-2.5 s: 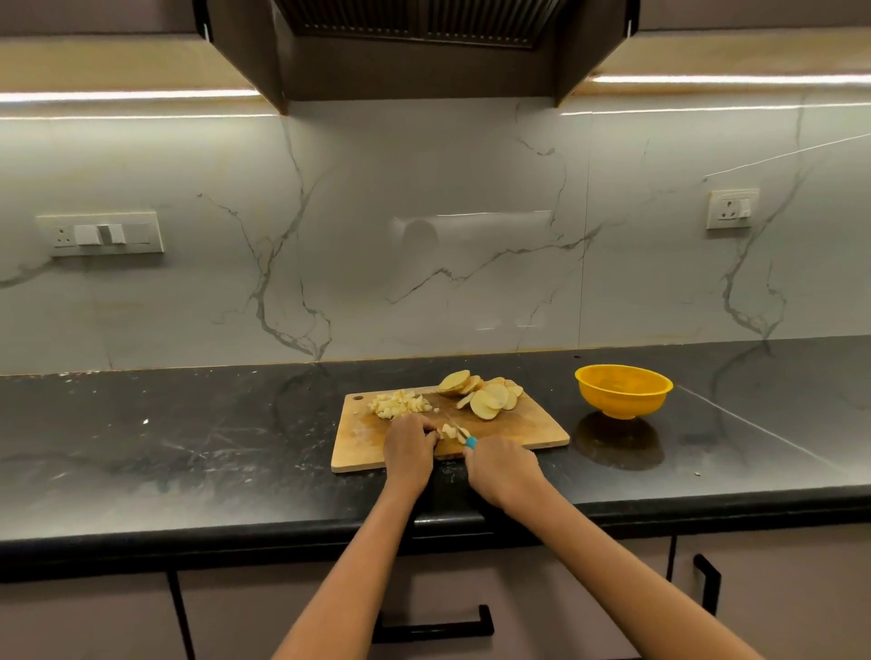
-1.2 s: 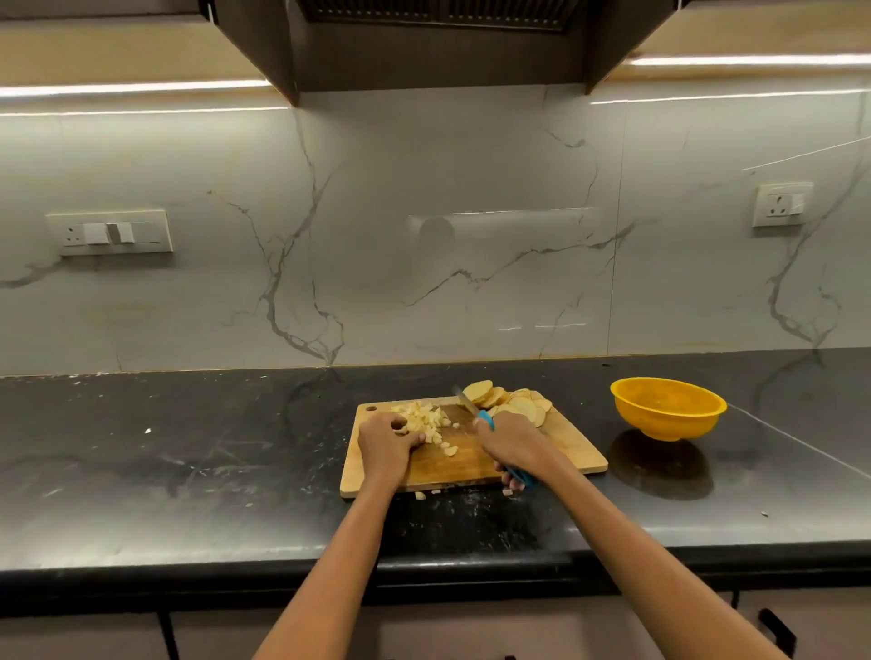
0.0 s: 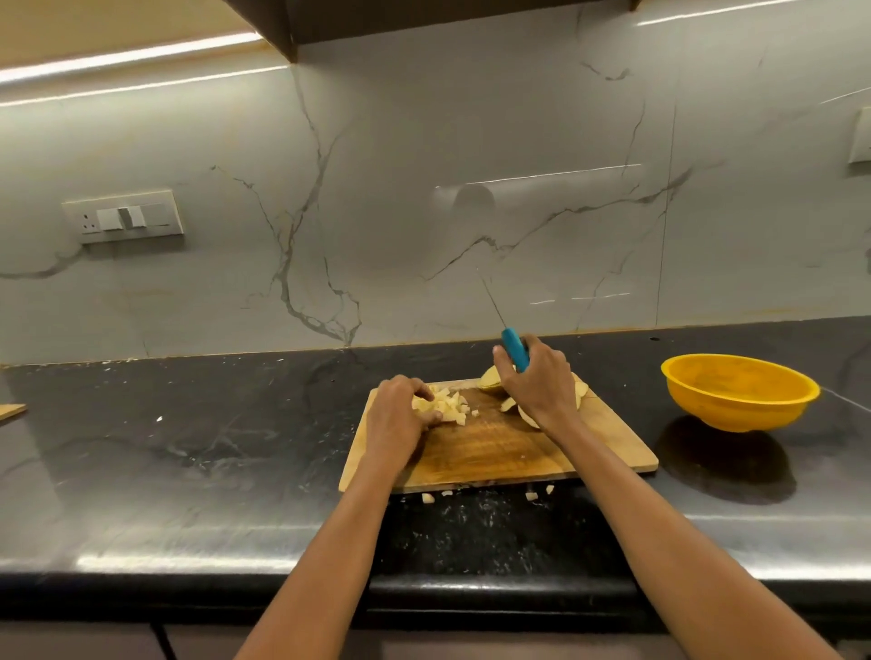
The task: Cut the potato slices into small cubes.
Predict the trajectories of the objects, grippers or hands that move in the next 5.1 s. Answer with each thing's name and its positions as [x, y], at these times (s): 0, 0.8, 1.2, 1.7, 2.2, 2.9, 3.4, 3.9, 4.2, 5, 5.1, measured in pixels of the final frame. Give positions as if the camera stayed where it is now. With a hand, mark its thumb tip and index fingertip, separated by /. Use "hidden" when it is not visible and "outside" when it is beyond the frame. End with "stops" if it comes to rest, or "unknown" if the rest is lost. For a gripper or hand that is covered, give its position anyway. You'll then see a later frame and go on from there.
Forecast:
knife with blue handle: [509, 336] [549, 326] [543, 326] [551, 327] [564, 330] [550, 355] [534, 454] [536, 457] [534, 461] [544, 486] [541, 467]
small potato slice: [508, 404] [508, 404] [508, 404] [508, 404] [508, 401] [491, 424] [499, 439] stops
left hand: [442, 407]/[432, 395] [449, 406]/[441, 404] [449, 401]/[453, 392] [445, 390]/[442, 367] [500, 398]/[525, 374] [487, 417]/[488, 400] [492, 434]/[493, 422] [494, 432]/[490, 423] [494, 433]/[490, 424] [492, 431]/[487, 418] [484, 429]/[481, 415]
right hand: [497, 344]/[513, 343] [532, 329]/[537, 347] [527, 333]/[534, 347] [536, 331]/[541, 347] [551, 334]/[561, 347] [537, 351]/[534, 378] [527, 444]/[536, 493] [528, 453]/[543, 500] [527, 458]/[547, 505] [544, 501]/[562, 521] [536, 476]/[555, 525]

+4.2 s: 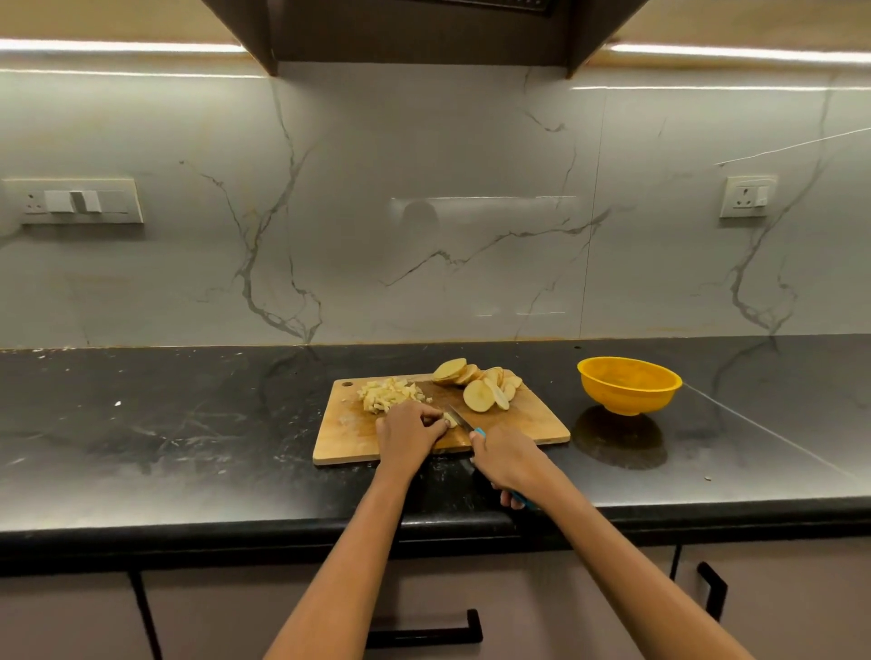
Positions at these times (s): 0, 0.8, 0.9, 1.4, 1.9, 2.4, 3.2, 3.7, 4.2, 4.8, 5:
knife with blue handle: [478, 433] [485, 449] [483, 433] [463, 436] [468, 455] [500, 432] [464, 432] [490, 447] [463, 442] [479, 449] [496, 441]
left hand: [445, 414]/[442, 408] [444, 412]/[440, 402] [438, 411]/[435, 401] [439, 417]/[439, 415] [439, 414]/[436, 413] [431, 417]/[461, 414] [449, 423]/[450, 420] [441, 419]/[441, 407] [441, 422]/[440, 416] [434, 415]/[435, 409] [434, 418]/[427, 401]
right hand: [473, 430]/[486, 467] [485, 458]/[497, 476] [479, 440]/[492, 477] [464, 443]/[478, 479] [470, 474]/[478, 481] [494, 431]/[513, 466] [472, 451]/[478, 477] [487, 452]/[508, 492] [464, 452]/[477, 490] [473, 451]/[493, 476] [493, 446]/[509, 479]

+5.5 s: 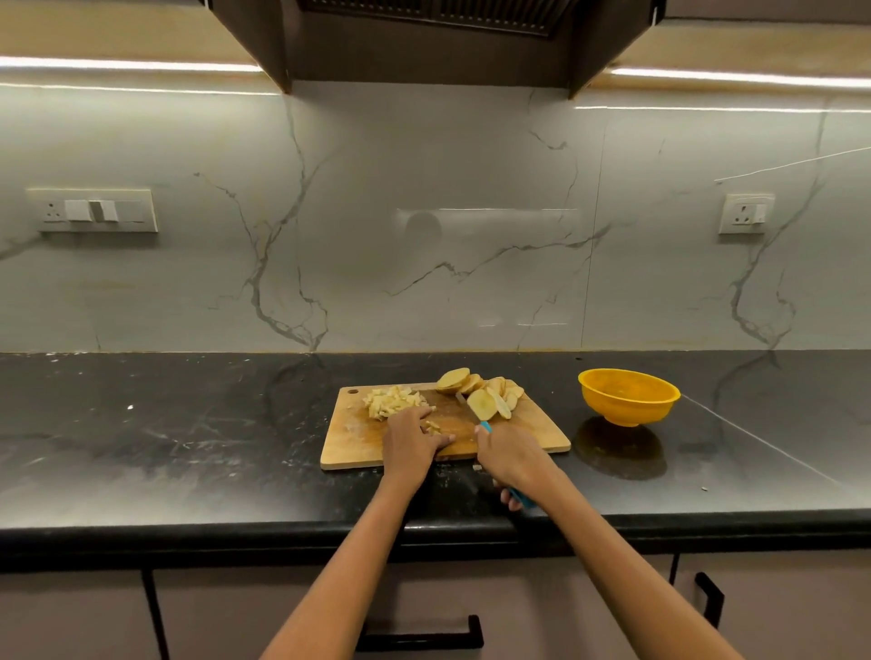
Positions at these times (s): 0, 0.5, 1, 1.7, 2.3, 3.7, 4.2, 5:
knife with blue handle: [486, 426] [474, 394] [494, 348] [512, 339] [505, 327] [495, 424] [489, 439] [487, 461]
small potato slice: [431, 427] [422, 418] [417, 412] [414, 405] hidden hidden hidden hidden
large round potato slice: [453, 378] [453, 378] [453, 378] [453, 378] [457, 375] [456, 429] stops
left hand: [453, 430]/[428, 403] [426, 418]/[427, 404] [431, 404]/[434, 398] [397, 386]/[411, 384] [454, 370]/[453, 351] [452, 431]/[450, 413] stops
right hand: [480, 423]/[487, 465] [467, 392]/[468, 416] [488, 350]/[484, 364] [503, 341]/[502, 355] [495, 330]/[502, 339] [492, 420]/[498, 456] [487, 440]/[494, 475] [489, 485]/[496, 487]

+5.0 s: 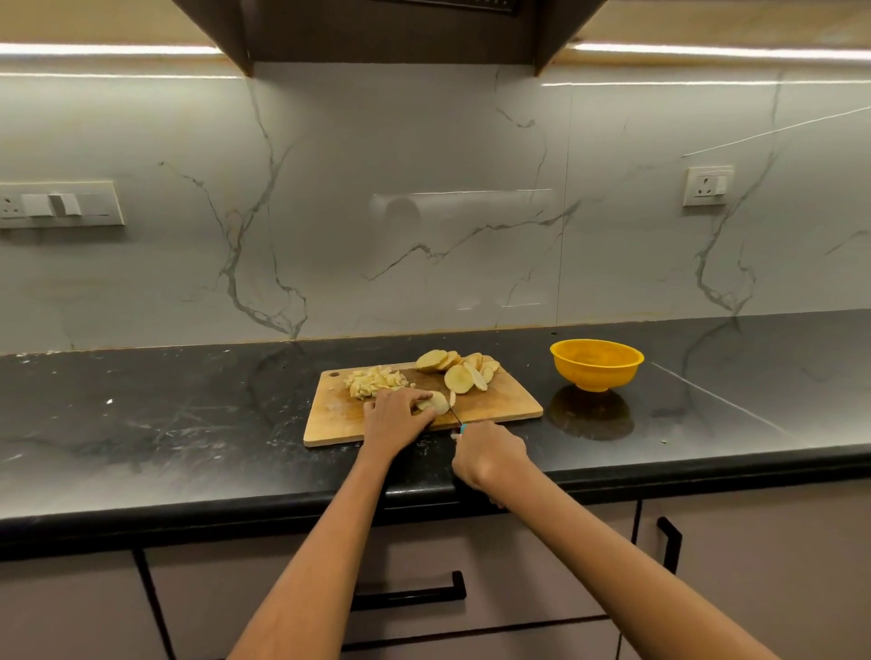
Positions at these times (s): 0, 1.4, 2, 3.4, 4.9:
knife with blue handle: [463, 429] [468, 433] [446, 409] [442, 409] [477, 405]
left hand: [434, 405]/[429, 389] [430, 403]/[427, 391] [424, 401]/[426, 394] [420, 400]/[419, 394] [415, 413]/[448, 384]
right hand: [465, 450]/[473, 452] [470, 451]/[478, 465] [444, 418]/[456, 440] [438, 414]/[452, 443] [473, 415]/[485, 424]

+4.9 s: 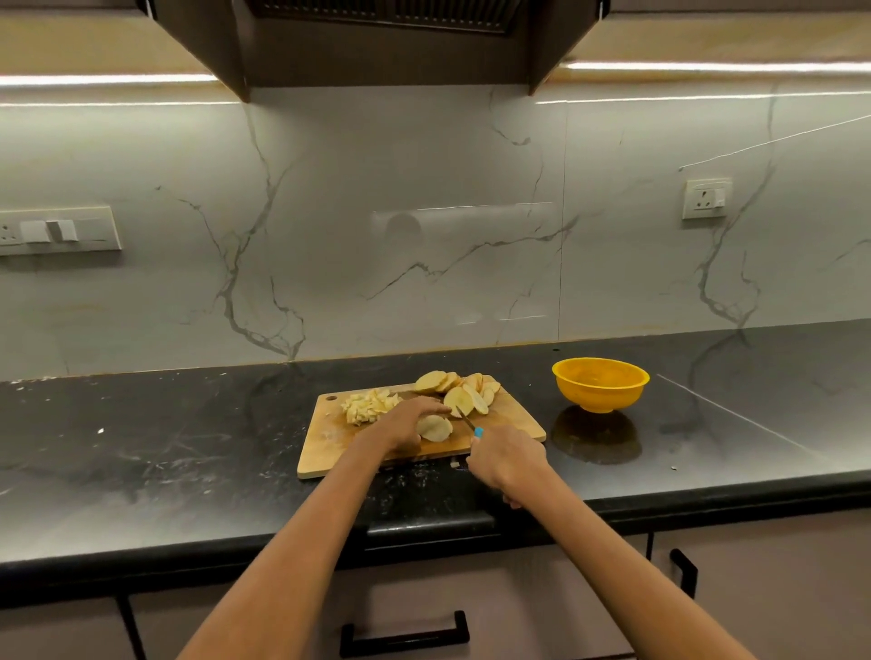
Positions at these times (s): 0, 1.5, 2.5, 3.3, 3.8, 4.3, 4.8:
knife with blue handle: [478, 431] [479, 449] [465, 442] [463, 443] [455, 443] stops
left hand: [414, 439]/[447, 407] [443, 442]/[438, 429] [422, 438]/[421, 408] [424, 442]/[422, 414] [433, 434]/[427, 422] [432, 436]/[425, 420] [430, 440]/[418, 419]
right hand: [473, 442]/[486, 451] [473, 456]/[490, 475] [463, 448]/[475, 479] [459, 448]/[475, 480] [453, 449]/[470, 480] [450, 459]/[463, 483] [454, 453]/[470, 484]

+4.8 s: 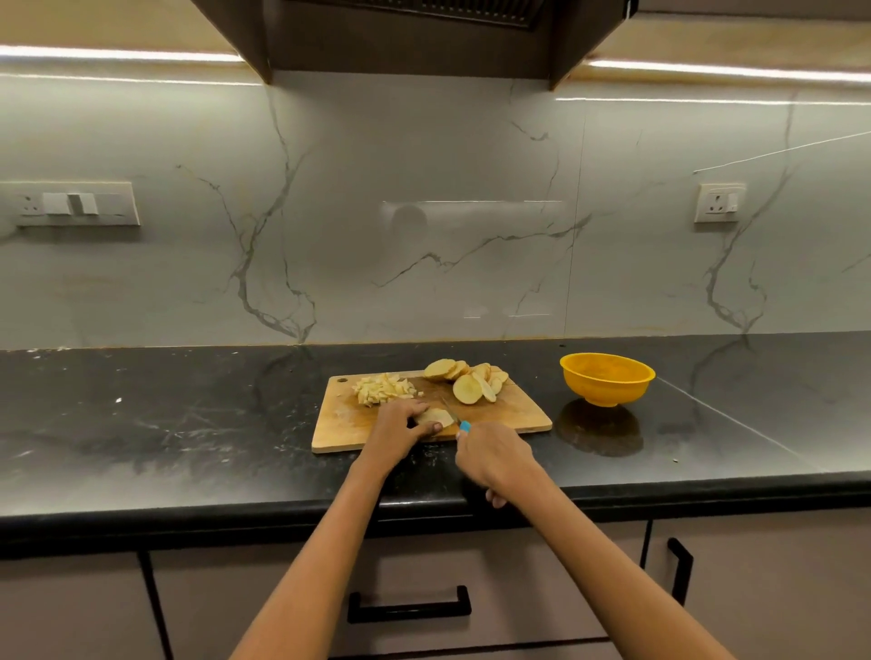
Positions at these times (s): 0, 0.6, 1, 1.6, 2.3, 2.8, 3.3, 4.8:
knife with blue handle: [464, 426] [452, 420] [473, 441] [450, 426] [464, 418] [443, 428] [440, 445] [443, 423]
left hand: [439, 422]/[428, 403] [440, 421]/[433, 427] [437, 419]/[433, 421] [431, 418]/[426, 418] [420, 415]/[415, 401] [421, 419]/[421, 418] [425, 417]/[424, 407] [410, 415]/[409, 403]
right hand: [464, 434]/[479, 464] [454, 435]/[465, 443] [469, 450]/[485, 465] [450, 437]/[462, 469] [461, 424]/[477, 463] [442, 436]/[453, 474] [440, 465]/[453, 476] [444, 429]/[459, 460]

